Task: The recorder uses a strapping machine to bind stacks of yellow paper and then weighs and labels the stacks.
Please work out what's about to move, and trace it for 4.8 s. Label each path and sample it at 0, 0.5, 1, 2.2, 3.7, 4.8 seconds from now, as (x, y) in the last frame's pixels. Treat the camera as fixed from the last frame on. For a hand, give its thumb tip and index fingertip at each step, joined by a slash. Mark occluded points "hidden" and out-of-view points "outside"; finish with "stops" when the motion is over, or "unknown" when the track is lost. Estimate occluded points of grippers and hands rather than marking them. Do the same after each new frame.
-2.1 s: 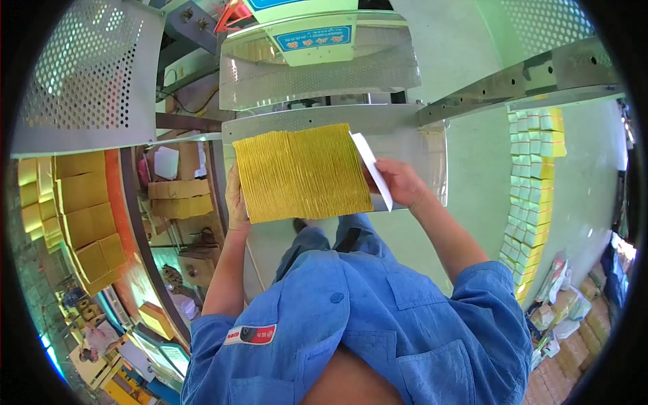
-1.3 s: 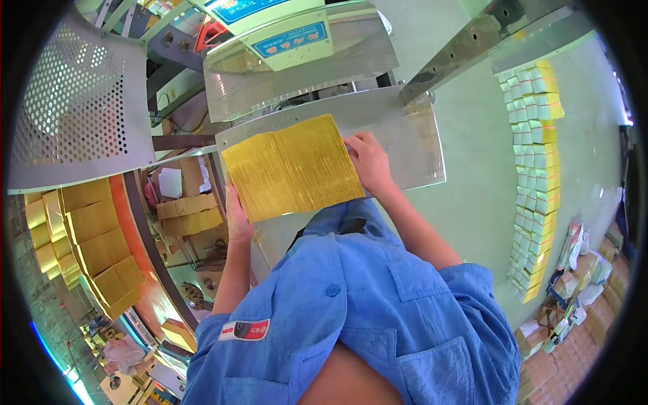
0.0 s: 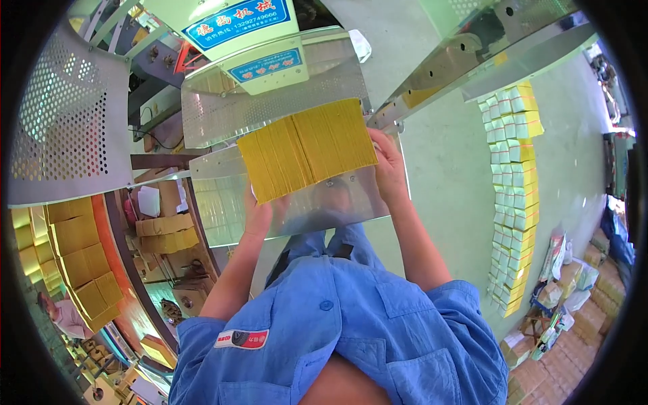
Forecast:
stack of yellow paper: (307, 150) (315, 143) (322, 140) (313, 176) (288, 119) (296, 115)
left hand: (267, 180)/(269, 169) (276, 164)/(272, 143) (282, 169)/(274, 148) (243, 179)/(262, 180) (241, 131)/(241, 112) (254, 123)/(259, 112)
right hand: (368, 147)/(361, 133) (323, 164)/(311, 114) (294, 156)/(289, 112) (359, 158)/(360, 152) (343, 102)/(332, 90) (351, 103)/(336, 97)

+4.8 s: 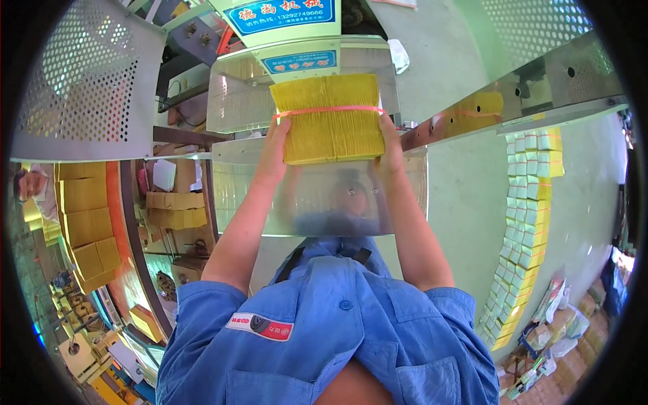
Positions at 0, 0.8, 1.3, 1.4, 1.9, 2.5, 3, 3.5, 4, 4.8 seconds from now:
stack of yellow paper: (329, 119) (317, 137) (325, 136) (321, 136) (327, 147) (316, 200) (324, 205) (323, 200) (328, 177) (334, 172)
white paper label: hidden (275, 187) (277, 185) (272, 185) hidden hidden hidden hidden (265, 206) (270, 192)
red plastic strap loop: (329, 108) (321, 133) (327, 132) (322, 133) (330, 158) (325, 161) (325, 164) (324, 161) (329, 162) (336, 153)
left hand: (286, 120)/(292, 110) (257, 156)/(273, 154) (265, 141)/(285, 137) (258, 142)/(275, 136) (260, 146)/(283, 140) (253, 190)/(262, 181) (270, 179)/(275, 173) (274, 198)/(281, 184) (268, 168)/(280, 172) (280, 159)/(281, 140)
right hand: (386, 118)/(371, 109) (374, 138)/(366, 128) (389, 131)/(374, 131) (382, 135)/(374, 138) (397, 132)/(380, 126) (377, 186)/(380, 167) (384, 177)/(381, 166) (379, 177)/(376, 160) (384, 179)/(374, 179) (387, 172)/(386, 159)

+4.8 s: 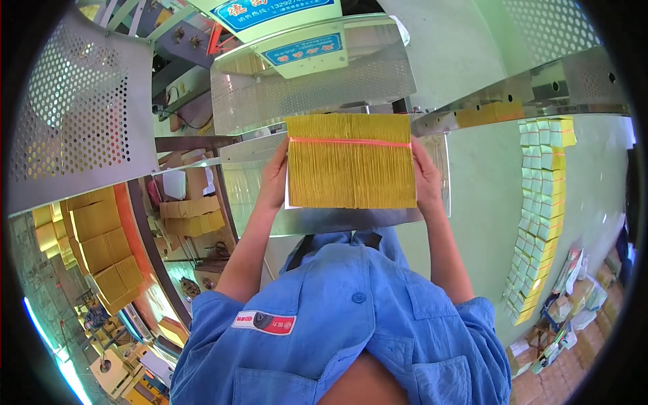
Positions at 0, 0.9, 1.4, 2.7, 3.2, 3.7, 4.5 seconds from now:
stack of yellow paper: (350, 162) (349, 171) (336, 186) (319, 205) (269, 265) (308, 224) (351, 166)
white paper label: (287, 190) (281, 199) (274, 221) hidden hidden hidden (281, 154)
red plastic strap loop: (350, 142) (356, 128) (334, 122) (325, 116) (232, 217) hidden hidden
left hand: (292, 155)/(290, 134) (281, 160)/(297, 153) (270, 182)/(289, 173) (253, 208)/(271, 193) (227, 288)/(237, 271) (246, 250)/(259, 229) (285, 170)/(302, 161)
right hand: (406, 156)/(403, 142) (410, 144)/(408, 138) (390, 149)/(390, 158) (371, 154)/(365, 140) (281, 213)/(272, 209) (319, 157)/(308, 147) (399, 123)/(396, 117)

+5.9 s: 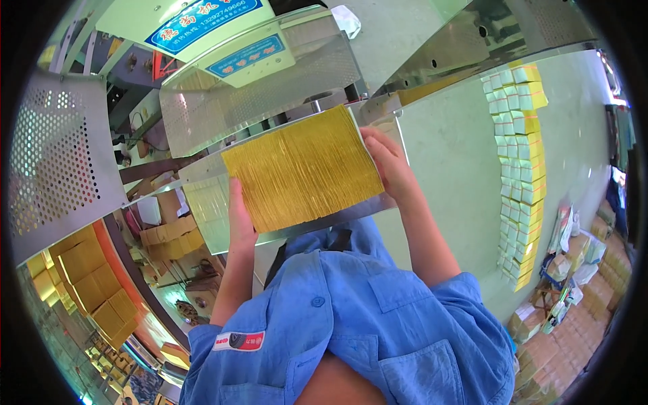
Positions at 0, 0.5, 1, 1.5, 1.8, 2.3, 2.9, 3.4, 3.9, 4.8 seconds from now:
stack of yellow paper: (303, 169) (301, 168) (304, 172) (307, 166) (307, 164) (292, 162) (287, 112) (291, 111) (292, 108) (279, 160)
white paper label: hidden (350, 121) hidden hidden hidden hidden hidden hidden (336, 72) (327, 130)
red plastic strap loop: hidden hidden hidden hidden hidden hidden hidden (275, 83) (292, 97) (280, 151)
left hand: (231, 181)/(250, 169) (232, 181)/(251, 168) (236, 185)/(256, 170) (256, 186)/(253, 174) (249, 176)/(257, 158) (238, 176)/(252, 158) (235, 125)/(243, 112) (243, 127)/(250, 113) (245, 121)/(256, 110) (225, 176)/(242, 166)
right hand: (367, 139)/(354, 133) (360, 139)/(348, 131) (367, 139)/(348, 133) (363, 134)/(349, 125) (365, 131)/(348, 121) (356, 132)/(339, 120) (344, 86)/(328, 81) (348, 78)/(329, 78) (346, 82)/(328, 86) (328, 143)/(323, 139)

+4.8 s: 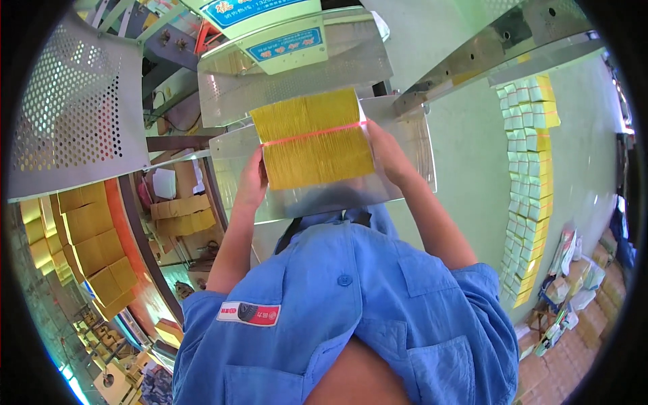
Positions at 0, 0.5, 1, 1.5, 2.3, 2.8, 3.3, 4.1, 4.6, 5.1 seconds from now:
stack of yellow paper: (314, 140) (314, 140) (314, 130) (323, 141) (301, 147) (299, 146) (306, 148) (510, 243) (554, 195) (553, 158)
white paper label: (362, 117) (365, 121) hidden hidden (361, 155) (365, 151) (361, 152) hidden hidden hidden
red plastic strap loop: (315, 133) (314, 134) (319, 138) hidden hidden hidden hidden (505, 242) (554, 193) (553, 157)
left hand: (258, 149)/(276, 143) (261, 160)/(260, 154) (255, 136)/(271, 129) (265, 158)/(274, 143) (233, 136)/(254, 129) (201, 165)/(221, 161) (321, 149)/(335, 156) (525, 226)/(520, 210) (559, 179)/(549, 172) (554, 154)/(545, 151)
right hand: (364, 128)/(357, 127) (375, 131)/(370, 126) (373, 111)/(360, 103) (381, 124)/(374, 110) (366, 139)/(362, 125) (384, 141)/(383, 119) (369, 156)/(369, 132) (517, 252)/(508, 242) (562, 206)/(553, 199) (561, 159)/(554, 159)

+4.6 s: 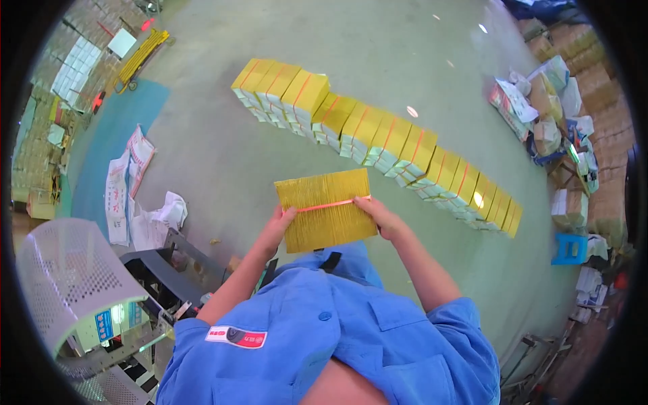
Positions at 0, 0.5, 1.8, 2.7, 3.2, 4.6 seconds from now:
stack of yellow paper: (326, 210) (341, 127) hidden hidden hidden hidden
red plastic strap loop: (327, 205) (339, 125) hidden hidden hidden hidden
left hand: (291, 208)/(294, 202) (329, 128)/(327, 136) (341, 324)/(344, 330) (359, 385)/(364, 379) (355, 382)/(362, 376) outside
right hand: (356, 198)/(349, 198) (350, 111)/(352, 117) (350, 171)/(347, 171) (270, 353)/(272, 351) (270, 346)/(266, 343) outside

